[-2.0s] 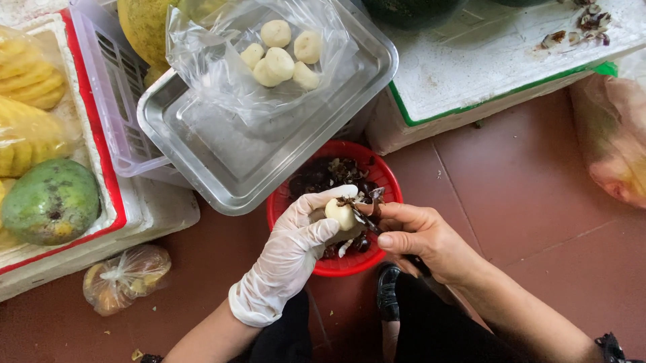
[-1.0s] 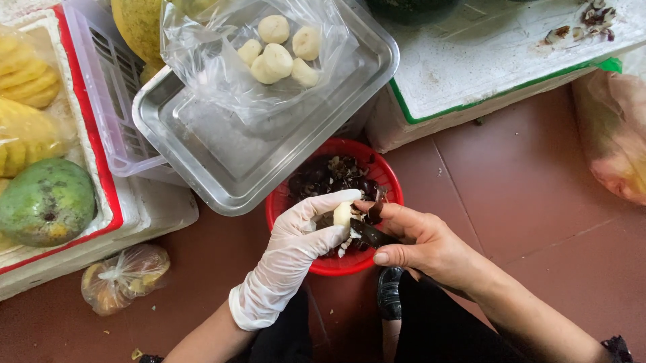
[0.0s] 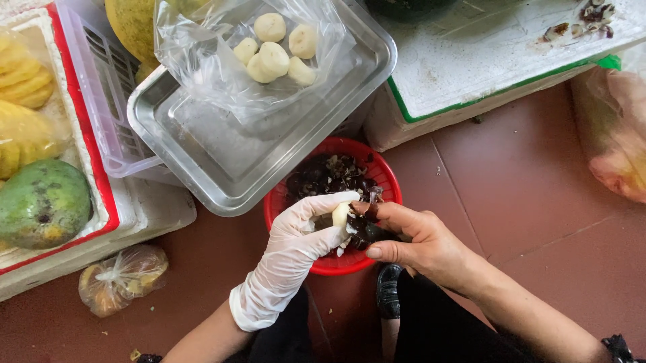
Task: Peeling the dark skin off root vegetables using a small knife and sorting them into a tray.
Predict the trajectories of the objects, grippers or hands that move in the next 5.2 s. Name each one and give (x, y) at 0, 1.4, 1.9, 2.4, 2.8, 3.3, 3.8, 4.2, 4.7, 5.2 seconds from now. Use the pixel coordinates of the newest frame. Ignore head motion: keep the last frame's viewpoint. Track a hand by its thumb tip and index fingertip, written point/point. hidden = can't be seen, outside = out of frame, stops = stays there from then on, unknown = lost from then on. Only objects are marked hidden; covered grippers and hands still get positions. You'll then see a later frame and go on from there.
small dark knife: (388, 236) (387, 233) (418, 254) (402, 244) (398, 237) (427, 257) (413, 258) (415, 258) (410, 258) (383, 247)
peeled white water chestnut: (342, 214) (344, 210) (353, 213) (345, 206) (345, 207) (352, 208) (346, 207) (349, 210) (341, 212) (312, 232)
left hand: (348, 228)/(350, 196) (350, 220)/(352, 193) (348, 223)/(355, 189) (341, 218)/(349, 185) (348, 221)/(349, 189) (356, 222)/(350, 186) (345, 210)/(352, 186) (346, 223)/(347, 190) (333, 215)/(342, 185) (307, 230)/(336, 201)
right hand: (370, 251)/(355, 205) (369, 247)/(355, 200) (398, 231)/(369, 199) (374, 245)/(359, 193) (370, 240)/(360, 199) (393, 230)/(375, 195) (375, 242)/(361, 199) (382, 236)/(367, 200) (374, 234)/(373, 212) (365, 256)/(360, 210)

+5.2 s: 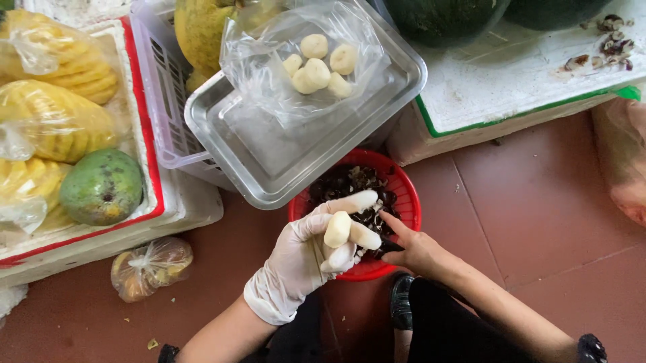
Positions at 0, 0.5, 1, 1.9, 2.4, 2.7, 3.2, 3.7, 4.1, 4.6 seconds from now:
small dark knife: (402, 254) (408, 261) (414, 270) (423, 271) (425, 270) (440, 261) (455, 266) (481, 260) (514, 290) (503, 335)
peeled white water chestnut: (338, 229) (313, 80) (303, 54) stops
dark-skinned water chestnut: hidden hidden hidden hidden hidden hidden hidden (396, 216) (392, 235) (407, 268)
left hand: (338, 221)/(366, 197) (312, 96)/(321, 50) (250, 69)/(271, 50) (301, 247)/(303, 250) (351, 254)/(340, 253) (361, 242)/(350, 243) (389, 247)/(386, 245) (398, 234)/(398, 198) (384, 238)/(395, 206) (427, 309)/(414, 218)
right hand: (383, 262)/(381, 217) (384, 256)/(381, 216) (384, 253)/(380, 232) (385, 240)/(384, 214) (393, 238)/(395, 219) (417, 230)/(415, 214) (439, 235)/(432, 217) (467, 231)/(452, 186) (493, 263)/(461, 190) (458, 359)/(429, 235)

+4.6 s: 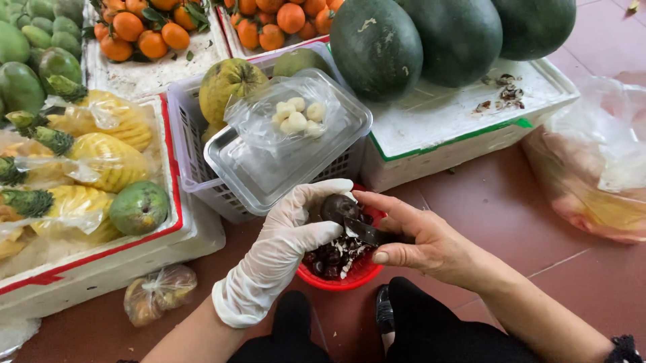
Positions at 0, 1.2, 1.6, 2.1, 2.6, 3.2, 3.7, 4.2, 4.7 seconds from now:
small dark knife: (394, 240) (366, 224) (368, 229) (367, 223) (368, 220) (391, 240) (370, 224) (371, 226) (376, 229)
dark-skinned water chestnut: (339, 210) (325, 197) (326, 201) (327, 202) (328, 203) (329, 201) (329, 202) (329, 204) (331, 216)
left hand: (349, 228)/(343, 184) (322, 206)/(327, 180) (321, 211)/(327, 187) (326, 213)/(326, 188) (332, 218)/(325, 191) (325, 206)/(328, 177) (321, 205)/(333, 185) (317, 201)/(338, 190) (318, 196)/(350, 204)
right hand: (368, 254)/(351, 191) (356, 239)/(342, 195) (356, 245)/(341, 202) (351, 238)/(341, 201) (352, 231)/(342, 198) (364, 222)/(348, 198) (354, 239)/(345, 202) (358, 243)/(345, 206) (365, 246)/(348, 213)

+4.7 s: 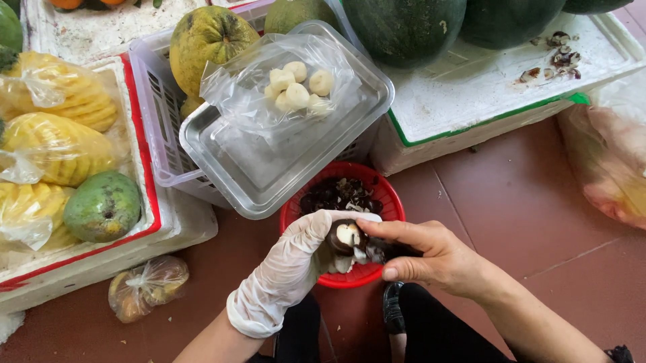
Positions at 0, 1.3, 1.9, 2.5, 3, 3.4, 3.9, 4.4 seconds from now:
small dark knife: (402, 250) (416, 203) (428, 246) (413, 210) (413, 212) (424, 238) (412, 216) (415, 214)
dark-skinned water chestnut: (345, 236) (374, 182) (368, 195) (371, 191) (370, 193) stops
left hand: (328, 212)/(369, 216) (362, 173)/(383, 161) (356, 185)/(376, 172) (360, 183)/(374, 168) (361, 185)/(375, 184) (362, 184)/(384, 186) (363, 181)/(378, 175) (371, 176)/(397, 178)
right hand: (387, 273)/(364, 225) (397, 216)/(386, 175) (385, 225)/(378, 183) (387, 219)/(385, 182) (389, 220)/(386, 189) (391, 224)/(385, 192) stops

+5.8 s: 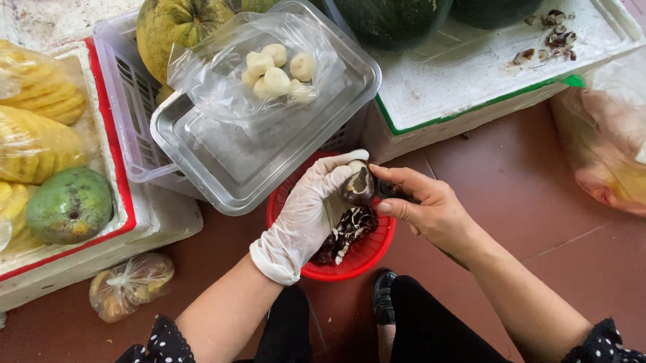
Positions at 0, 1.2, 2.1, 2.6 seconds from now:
small dark knife: (404, 197) (422, 223) (420, 233) (427, 240)
left hand: (349, 167)/(356, 155) (349, 176)/(359, 163) (368, 173)/(368, 163) (354, 179)/(352, 158)
right hand: (377, 205)/(374, 166) (385, 202)/(372, 177) (360, 219)/(361, 201) (369, 215)/(366, 189)

